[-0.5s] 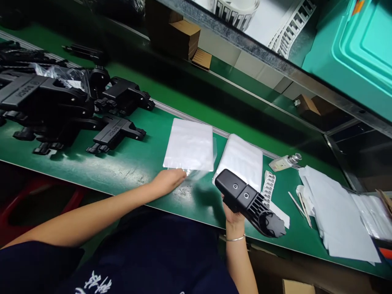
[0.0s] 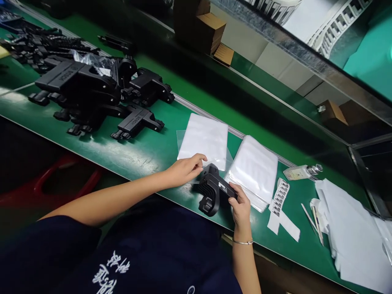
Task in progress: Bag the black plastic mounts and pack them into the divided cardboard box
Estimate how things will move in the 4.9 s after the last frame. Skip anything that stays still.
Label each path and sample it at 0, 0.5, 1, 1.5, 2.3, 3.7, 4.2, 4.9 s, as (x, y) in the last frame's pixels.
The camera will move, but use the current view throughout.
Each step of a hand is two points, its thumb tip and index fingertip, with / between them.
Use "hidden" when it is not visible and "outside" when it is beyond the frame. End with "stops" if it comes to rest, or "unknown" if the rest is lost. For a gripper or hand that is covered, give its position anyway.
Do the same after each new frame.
black plastic mount: (214, 189) (230, 202) (214, 165) (209, 188) outside hidden hidden hidden
clear plastic bag: (201, 162) (196, 162) (190, 157) (218, 201) outside hidden hidden hidden
black plastic mount: hidden hidden hidden hidden hidden hidden (145, 113) (227, 178)
left hand: (200, 166)/(205, 160) (201, 168)/(206, 161) (213, 178)/(221, 173) (199, 190)/(214, 184) (270, 261)/(299, 240) (211, 185)/(211, 177) (149, 115)/(141, 109) (219, 179)/(225, 167)
right hand: (230, 197)/(228, 185) (236, 196)/(229, 186) (215, 184)/(221, 177) (209, 196)/(199, 192) outside unknown

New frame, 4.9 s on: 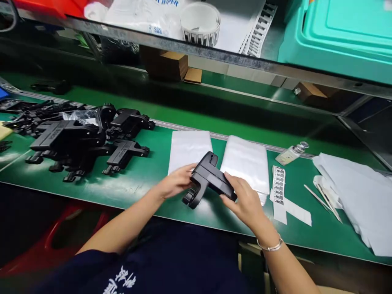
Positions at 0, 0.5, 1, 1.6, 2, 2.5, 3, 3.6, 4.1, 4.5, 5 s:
black plastic mount: (208, 178) (189, 187) (198, 184) (201, 189) (195, 196) (195, 183) (203, 179) (202, 173) (200, 170) (213, 185) (210, 190)
left hand: (200, 182)/(208, 170) (171, 189)/(174, 173) (176, 189)/(180, 166) (175, 198)/(175, 164) (170, 202)/(176, 185) (176, 178)/(178, 165) (180, 172)/(184, 163) (177, 162)/(181, 159) (173, 155)/(182, 157) (194, 189)/(201, 155) (194, 183)/(201, 160)
right hand: (221, 193)/(222, 171) (211, 179)/(207, 188) (215, 188)/(214, 178) (219, 192)/(215, 185) (215, 185)/(211, 185) (213, 185)/(211, 181) (217, 177)/(215, 175) (218, 179)/(211, 176) (208, 185)/(212, 167) unknown

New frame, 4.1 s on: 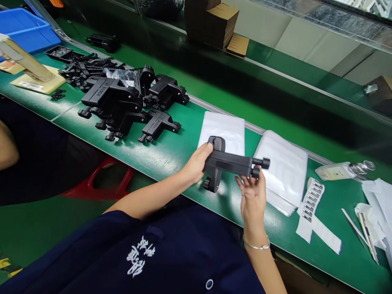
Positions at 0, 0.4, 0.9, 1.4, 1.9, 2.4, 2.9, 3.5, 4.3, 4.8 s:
black plastic mount: (229, 163) (241, 183) (235, 186) (235, 182) (228, 178) (215, 165) (201, 155) stops
left hand: (213, 144)/(218, 146) (230, 187)/(244, 152) (233, 182)/(243, 157) (214, 171)/(222, 166) (214, 162)/(219, 170) (219, 153)/(221, 156) (259, 179)/(257, 174) (299, 225)/(301, 223) (299, 224)/(301, 224) (297, 223)/(302, 218)

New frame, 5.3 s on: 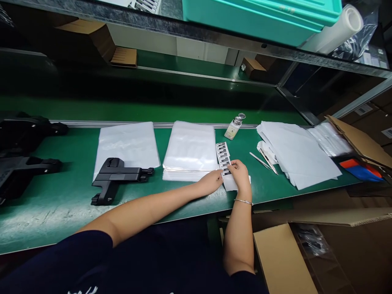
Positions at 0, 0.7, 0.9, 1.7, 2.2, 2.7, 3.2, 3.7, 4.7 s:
black plastic mount: (118, 176) (118, 176) (118, 176) (147, 185) (152, 187) (152, 187) (152, 186) (152, 185) (154, 182)
small barcode sticker: hidden (229, 172) (228, 172) (133, 184) (130, 187) (130, 188) (130, 189) (130, 187) (132, 186)
left hand: (221, 181)/(225, 176) (225, 172)/(228, 170) (225, 173)/(229, 169) (115, 184)/(123, 169) (116, 188)/(124, 172) (114, 188)/(122, 172) (118, 201)/(129, 193) (115, 205)/(124, 197) (111, 175)/(129, 163)
right hand: (229, 166)/(231, 166) (234, 173)/(233, 171) (232, 175)/(230, 176) (142, 176)/(145, 181) (136, 181)/(137, 186) (135, 181)/(137, 186) (142, 183)/(143, 173) (145, 186)/(145, 173) (144, 190)/(144, 173)

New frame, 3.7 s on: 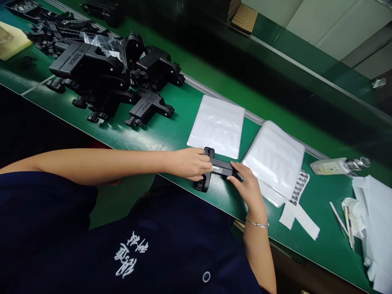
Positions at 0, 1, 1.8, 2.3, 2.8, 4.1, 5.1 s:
black plastic mount: (216, 168) (235, 177) (233, 176) (213, 162) (212, 156) (224, 146) (225, 156)
small barcode sticker: (216, 169) (235, 180) (232, 178) (216, 164) (215, 159) (226, 150) (224, 162)
white wiping cloth: (355, 217) (355, 217) (355, 217) (350, 213) (375, 195) (249, 154) (341, 208)
left hand: (203, 178)/(208, 174) (232, 164)/(232, 151) (230, 162)/(229, 150) (216, 151)/(216, 141) (213, 151)/(212, 131) (213, 140)/(209, 127) (209, 144)/(212, 133)
right hand: (227, 176)/(229, 162) (244, 191)/(253, 177) (282, 202)/(282, 180) (361, 201)/(357, 202) outside/(387, 194) (252, 166)/(251, 154) (359, 202)/(363, 202)

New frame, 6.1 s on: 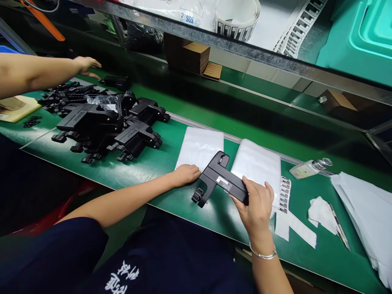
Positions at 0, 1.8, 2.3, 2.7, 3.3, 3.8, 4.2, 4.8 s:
black plastic mount: (220, 179) (260, 221) (223, 199) (211, 195) (198, 196) (189, 197) (180, 198) (222, 240)
clear plastic bag: (200, 150) (202, 173) (190, 164) (193, 168) (192, 179) (182, 217) (183, 201) hidden
small barcode sticker: (224, 184) hidden (227, 199) (215, 194) hidden hidden hidden hidden
left hand: (198, 175)/(197, 176) (205, 183)/(203, 188) (199, 178)/(201, 181) (197, 178)/(203, 176) (232, 208)/(244, 203) (187, 202)/(197, 189) (169, 211)/(192, 182) (207, 230)/(229, 198)
right hand: (231, 193)/(242, 176) (250, 204)/(246, 195) (232, 207)/(235, 195) (219, 201)/(223, 189) unknown

